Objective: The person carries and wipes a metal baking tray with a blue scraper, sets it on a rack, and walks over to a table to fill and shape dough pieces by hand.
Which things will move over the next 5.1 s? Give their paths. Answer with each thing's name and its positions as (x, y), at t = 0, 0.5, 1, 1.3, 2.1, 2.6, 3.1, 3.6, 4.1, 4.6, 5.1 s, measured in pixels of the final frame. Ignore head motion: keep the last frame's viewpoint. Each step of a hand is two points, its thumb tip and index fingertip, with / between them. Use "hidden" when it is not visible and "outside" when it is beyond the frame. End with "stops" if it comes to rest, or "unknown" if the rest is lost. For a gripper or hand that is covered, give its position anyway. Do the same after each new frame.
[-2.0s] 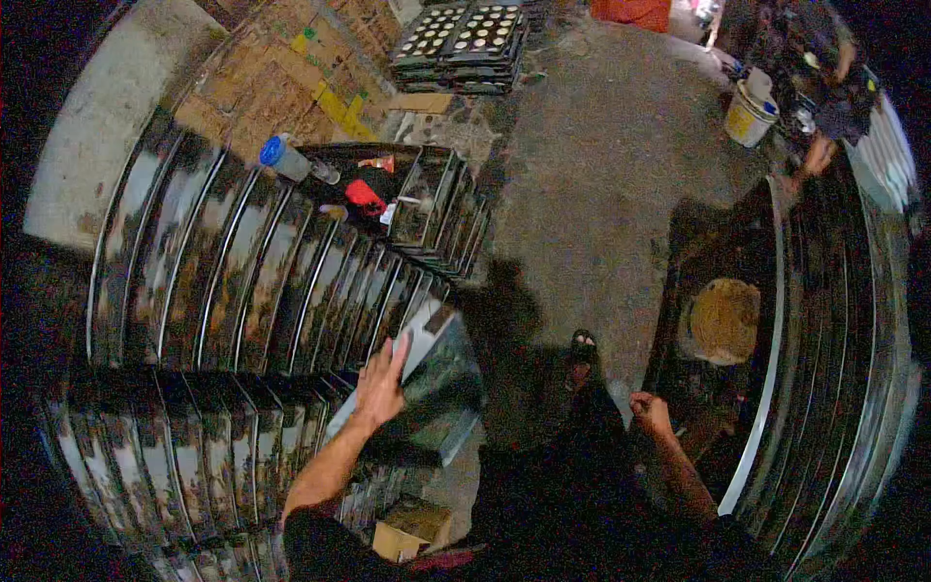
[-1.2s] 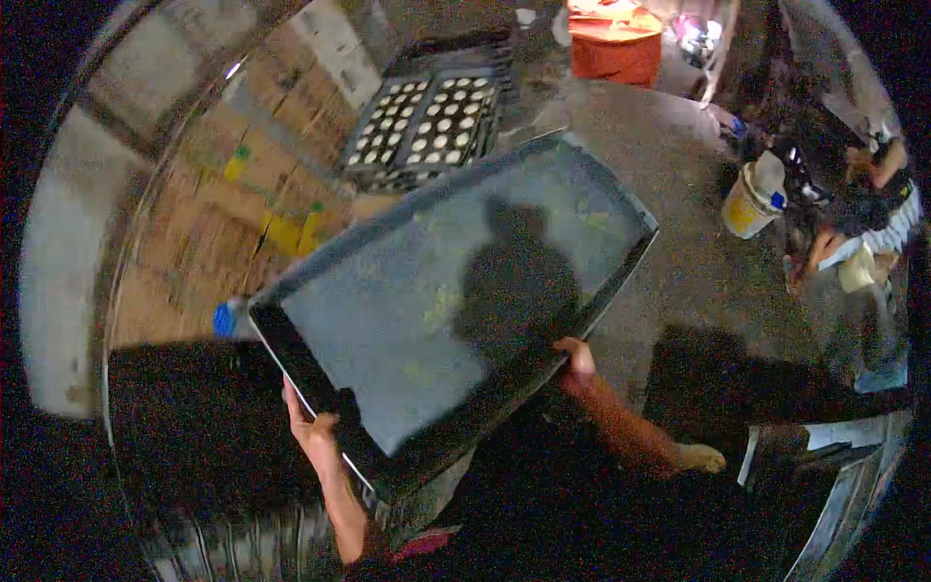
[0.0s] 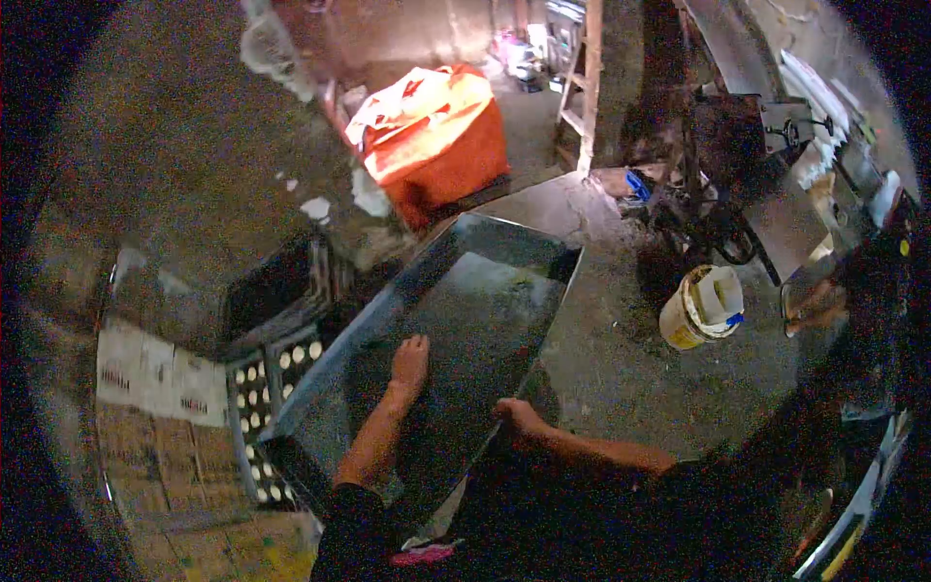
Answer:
large rectangular metal baking tray: (433, 356) (459, 194) (488, 96) (478, 79) (486, 55) (499, 50) (524, 41) (565, 46) (567, 10) (568, 1) (573, 4)
left hand: (422, 354)/(424, 347) (447, 206)/(446, 205) outside/(504, 3) outside (434, 91)/(421, 93) (468, 59)/(457, 60) (500, 35)/(492, 32) (535, 40)/(534, 36) (545, 12)/(540, 10) (553, 0)/outside (572, 8)/(567, 6)
right hand: (498, 407)/(497, 410) (502, 229)/(503, 232) (515, 120)/(516, 125) (504, 95)/(506, 95) (504, 49)/(504, 51) (520, 61)/(521, 61) (545, 66)/(546, 67) (576, 65)/(577, 66) (583, 17)/(584, 19) (584, 22)/(583, 24) (609, 59)/(609, 62)

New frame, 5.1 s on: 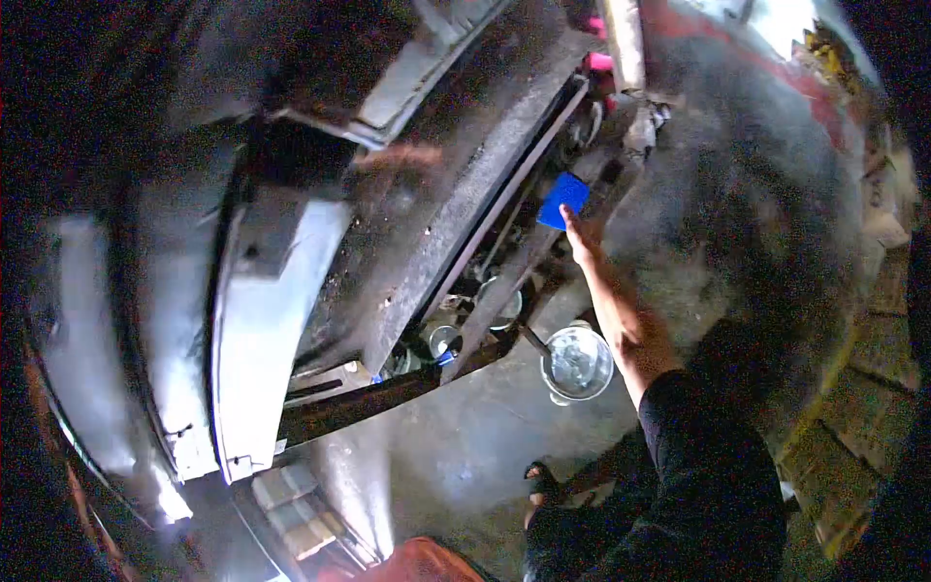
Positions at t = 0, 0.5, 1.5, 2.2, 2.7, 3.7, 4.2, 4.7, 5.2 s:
large rectangular metal baking tray: (131, 384) (154, 286) (210, 569) (251, 499) (254, 487) (247, 512) (194, 559) hidden hidden
blue plastic scraper: (563, 201) (592, 203) outside (171, 546) (84, 362) hidden hidden (72, 443) hidden
left hand: (189, 553)/(179, 538) (193, 578)/(181, 558) outside outside outside outside outside unknown
right hand: (563, 208)/(570, 216) (603, 210)/(620, 183) outside (147, 555)/(143, 547) (80, 382)/(81, 365) unknown

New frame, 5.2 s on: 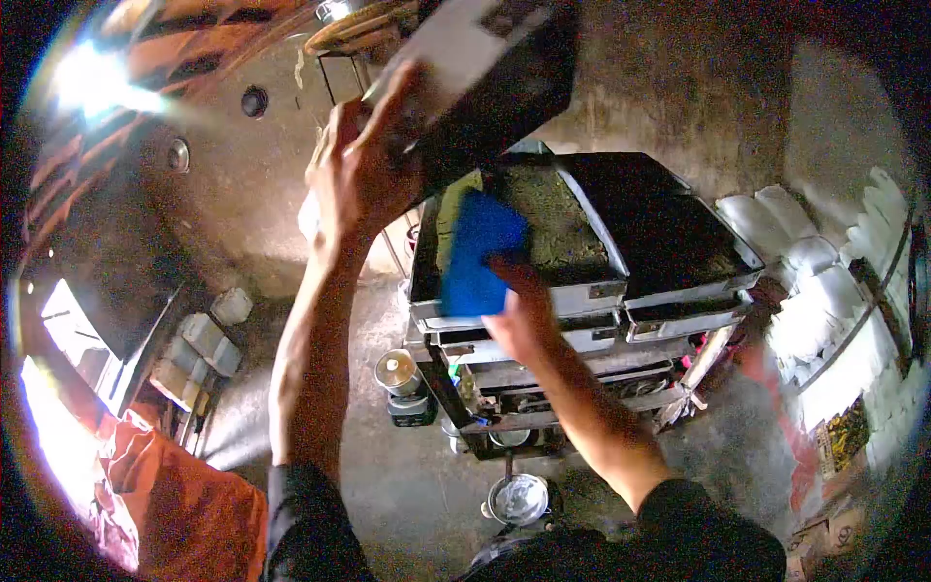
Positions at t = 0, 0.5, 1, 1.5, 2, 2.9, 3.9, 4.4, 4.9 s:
large rectangular metal baking tray: (473, 87) (277, 251) (439, 318) (712, 191) (651, 220) (651, 239) (651, 239) hidden hidden
blue plastic scraper: (483, 255) (430, 369) (626, 385) (748, 195) (710, 201) (643, 200) hidden hidden hidden
left hand: (405, 146)/(416, 67) (252, 414)/(206, 394) (509, 539)/(492, 540) (732, 232)/(686, 230) (757, 271)/(719, 260) outside unknown
right hand: (474, 286)/(482, 262) (434, 375)/(428, 357) (630, 403)/(611, 392) (754, 196)/(747, 203) (714, 201)/(709, 202) (649, 197)/(647, 185) unknown

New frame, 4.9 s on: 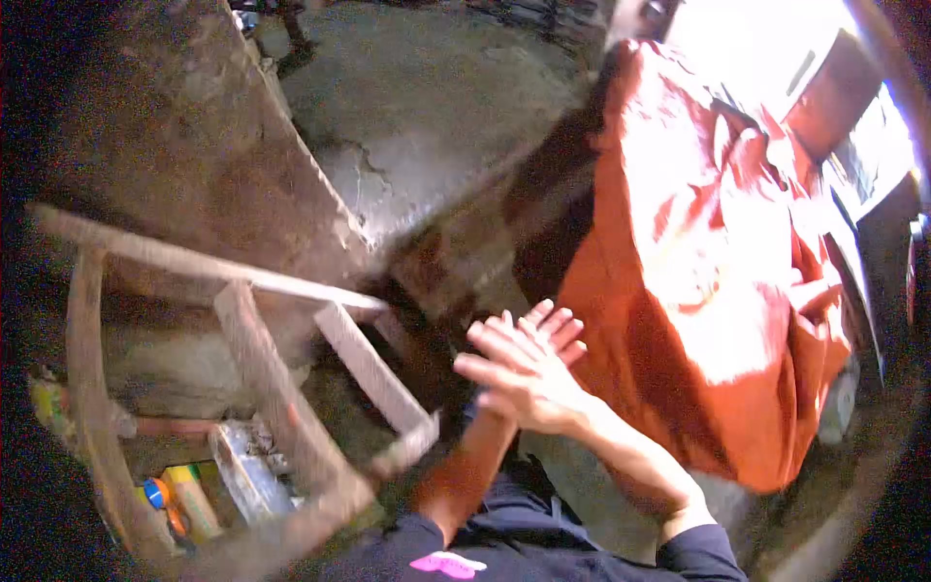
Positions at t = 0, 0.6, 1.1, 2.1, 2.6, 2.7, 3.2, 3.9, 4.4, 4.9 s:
left hand: (508, 317)/(545, 307) (478, 116)/(475, 126) (401, 85)/(403, 98) outside outside outside outside outside outside outside
right hand: (505, 353)/(518, 318) (636, 165)/(636, 151) outside outside outside outside outside outside outside outside

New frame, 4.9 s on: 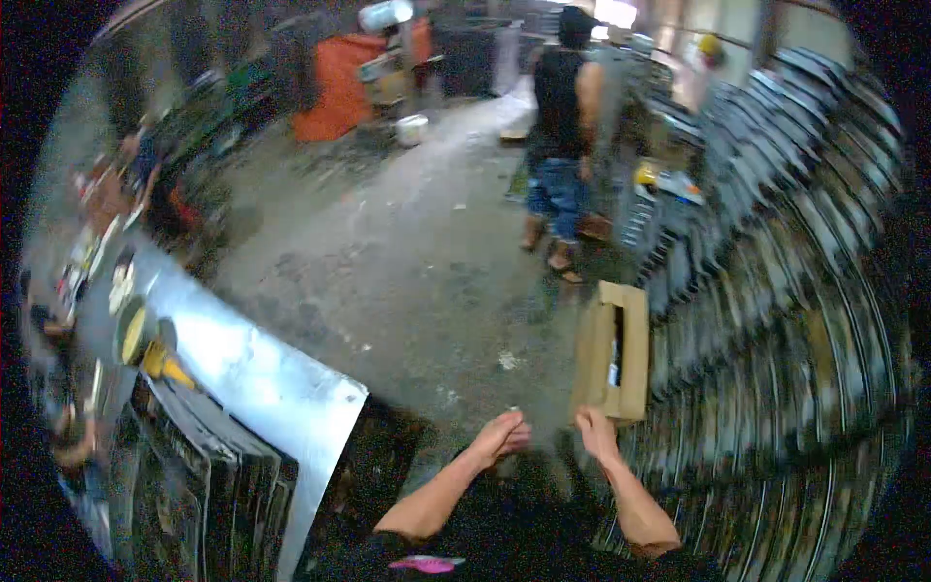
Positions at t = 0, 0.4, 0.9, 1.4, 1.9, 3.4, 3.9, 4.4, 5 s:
pale dough piece: hidden hidden hidden hidden hidden (135, 279) (150, 272) (155, 244) (132, 243)
left hand: (519, 416)/(524, 415) (436, 224)/(463, 214) (360, 180)/(368, 181) (243, 214)/(239, 220) (171, 236)/(167, 237) (131, 280)/(131, 285) (152, 269)/(148, 275) (153, 243)/(154, 249) (131, 243)/(130, 248)
right hand: (579, 421)/(580, 419) (484, 252)/(482, 251) (468, 241)/(469, 245) (335, 158)/(338, 159) (307, 219)/(307, 220) (136, 267)/(129, 273) (147, 252)/(141, 258) (123, 253)/(117, 255) (128, 243)/(126, 249)

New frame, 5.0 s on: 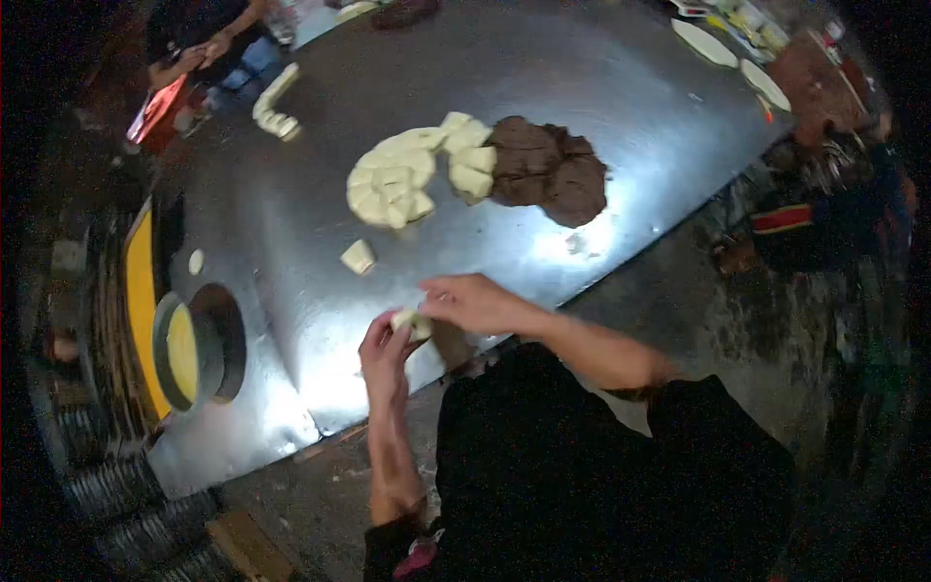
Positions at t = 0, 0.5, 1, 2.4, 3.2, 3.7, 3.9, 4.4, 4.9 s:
pale dough piece: (412, 324) (316, 336) (353, 339) (331, 323) (276, 387) (232, 391) (225, 401) (281, 415) (322, 393)
left hand: (402, 326)/(399, 312) (296, 320)/(309, 321) (330, 334)/(356, 335) (335, 314)/(348, 304) (292, 393)/(278, 363) (221, 368)/(252, 364) (207, 381)/(234, 373) (266, 389)/(294, 381) (253, 440)/(259, 431)
right hand: (437, 290)/(432, 269) (305, 293)/(316, 311) (354, 325)/(369, 317) (358, 327)/(332, 301) (300, 383)/(285, 378) (256, 396)/(243, 386) (245, 391)/(238, 385) (294, 420)/(283, 412) (317, 371)/(300, 356)

